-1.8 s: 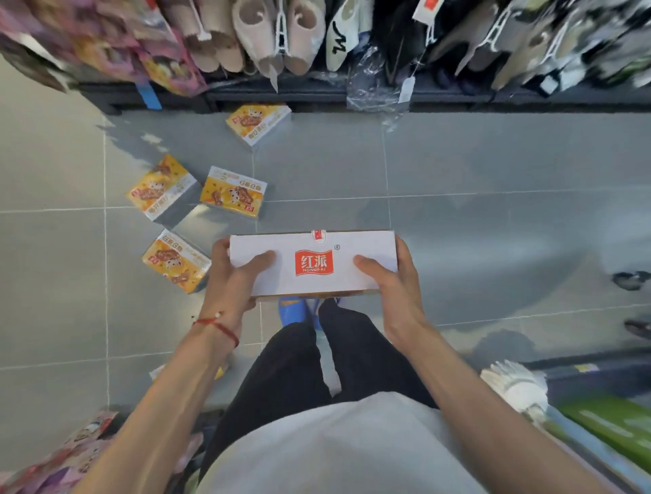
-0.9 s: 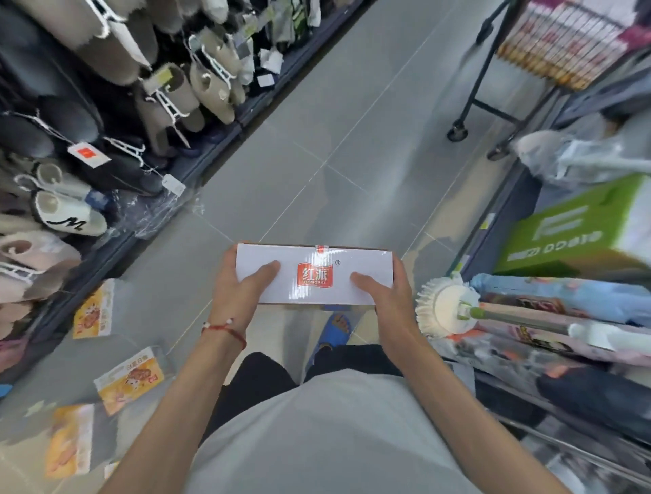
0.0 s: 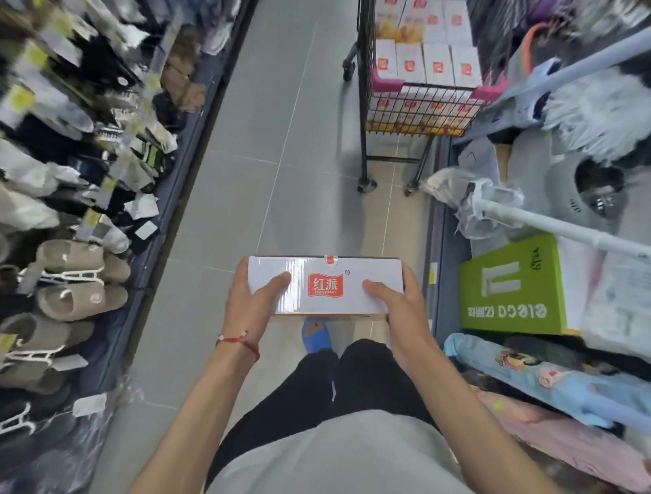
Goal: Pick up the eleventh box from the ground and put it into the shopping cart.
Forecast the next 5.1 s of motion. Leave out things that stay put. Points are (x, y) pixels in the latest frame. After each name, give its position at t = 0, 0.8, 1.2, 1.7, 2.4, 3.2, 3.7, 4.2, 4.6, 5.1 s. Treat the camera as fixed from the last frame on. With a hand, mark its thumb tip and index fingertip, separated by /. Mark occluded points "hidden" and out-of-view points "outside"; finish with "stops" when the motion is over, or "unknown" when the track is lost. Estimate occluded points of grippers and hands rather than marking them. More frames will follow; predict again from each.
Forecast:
yellow and white snack box: (325, 285) (356, 29) outside outside outside outside outside outside stops
left hand: (284, 272)/(270, 261) (324, 1)/outside outside outside outside outside outside outside outside outside
right hand: (365, 285)/(378, 264) (386, 34)/(398, 21) outside outside outside outside outside outside outside outside

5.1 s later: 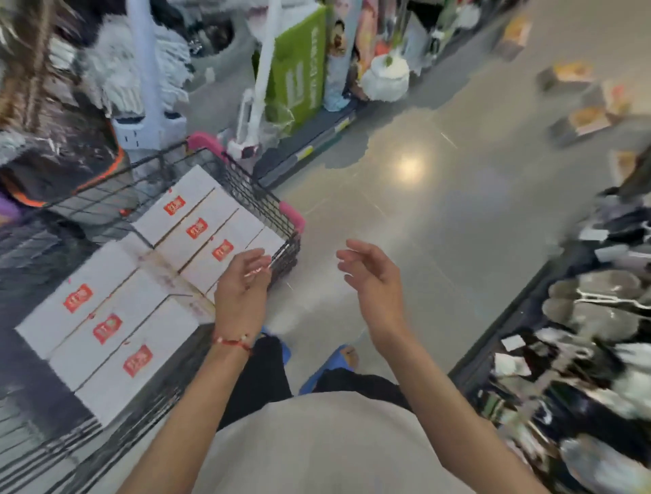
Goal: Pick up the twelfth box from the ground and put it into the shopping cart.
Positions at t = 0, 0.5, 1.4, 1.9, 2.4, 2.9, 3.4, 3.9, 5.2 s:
left hand: (265, 271)/(267, 253) (451, 258)/(460, 241) (631, 100)/(647, 93) outside outside outside outside outside (585, 113)/(581, 120)
right hand: (345, 261)/(343, 247) (531, 297)/(537, 281) outside outside outside outside outside outside (606, 116)/(607, 120)

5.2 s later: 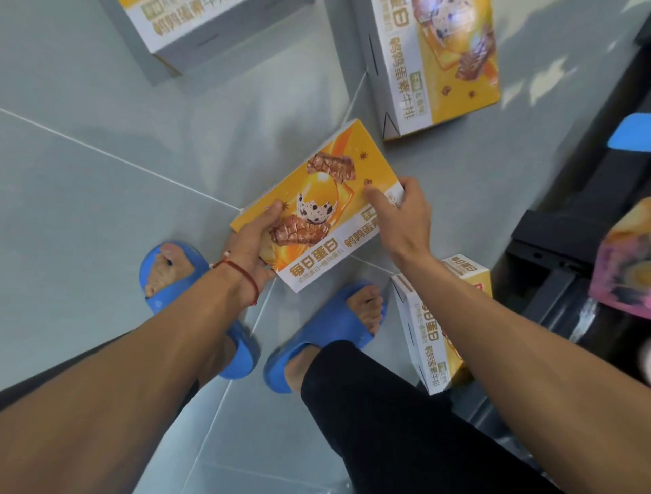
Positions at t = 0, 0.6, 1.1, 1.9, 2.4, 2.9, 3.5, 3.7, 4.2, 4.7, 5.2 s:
yellow and white snack box: (318, 206) (217, 305) hidden hidden hidden hidden hidden hidden hidden hidden hidden
left hand: (287, 207)/(293, 216) (22, 244)/(101, 290) unknown
right hand: (366, 186)/(381, 189) (390, 256)/(409, 227) unknown

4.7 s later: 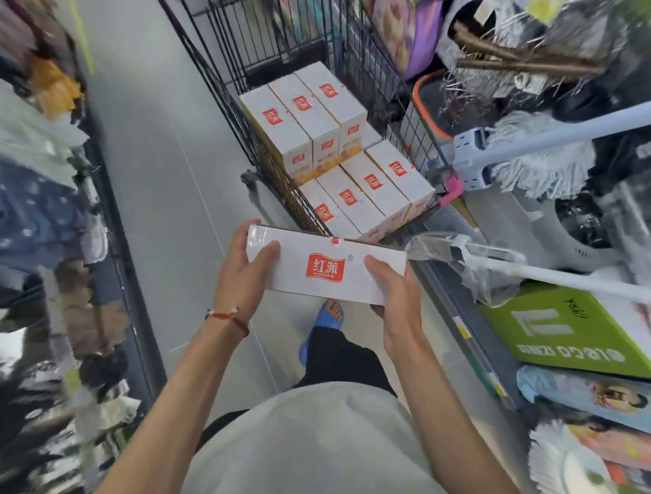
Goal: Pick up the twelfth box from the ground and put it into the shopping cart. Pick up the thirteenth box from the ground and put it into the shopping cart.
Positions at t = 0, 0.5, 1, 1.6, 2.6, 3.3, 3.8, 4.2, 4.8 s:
yellow and white snack box: (325, 266) (362, 142) (366, 66) (364, 47) (368, 24) (357, 75) stops
left hand: (271, 238)/(261, 223) (323, 105)/(317, 92) (342, 33)/(348, 22) (342, 10)/outside outside/(351, 7) (342, 53)/(343, 61) (329, 64)/(338, 58) (322, 75)/(338, 68) (319, 209)/(332, 206)
right hand: (367, 260)/(372, 252) (396, 151)/(408, 146) (396, 77)/(413, 90) (395, 66)/(407, 70) (392, 43)/(401, 51) (378, 81)/(382, 96) (367, 104)/(371, 107) (353, 122)/(363, 117) (303, 260)/(314, 259)

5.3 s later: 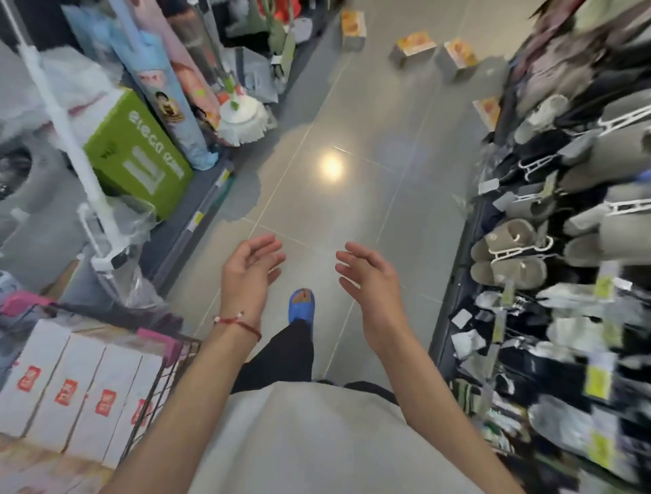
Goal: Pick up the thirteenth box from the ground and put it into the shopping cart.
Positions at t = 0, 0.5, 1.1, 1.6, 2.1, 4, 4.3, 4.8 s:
left hand: (274, 256)/(275, 238) (332, 109)/(338, 96) (398, 16)/(406, 10) outside outside (473, 70)/(477, 69) (475, 95)/(471, 97) (474, 99)/(477, 103)
right hand: (347, 260)/(343, 248) (383, 125)/(383, 115) (434, 24)/(435, 18) outside outside (486, 87)/(486, 92) (481, 113)/(486, 127) (483, 113)/(483, 123)

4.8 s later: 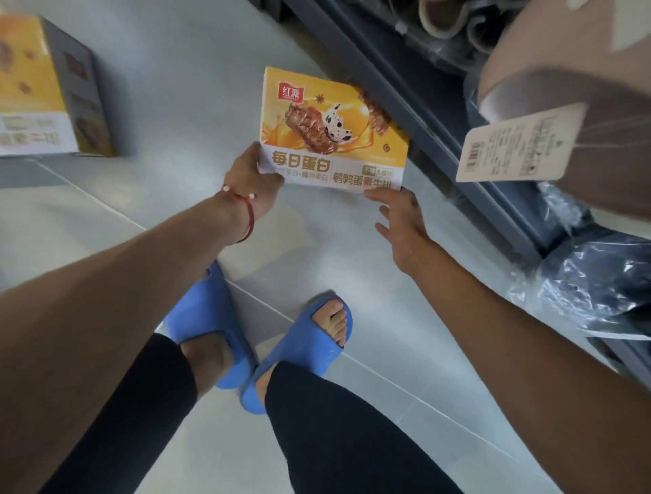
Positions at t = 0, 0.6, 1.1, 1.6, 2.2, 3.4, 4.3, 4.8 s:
yellow and white snack box: (333, 132) (305, 171) (290, 213) outside hidden hidden hidden outside
left hand: (276, 182)/(282, 161) (259, 163)/(228, 142) (245, 185)/(215, 174) unknown
right hand: (360, 192)/(373, 184) (350, 192)/(367, 190) (324, 210)/(340, 214) unknown

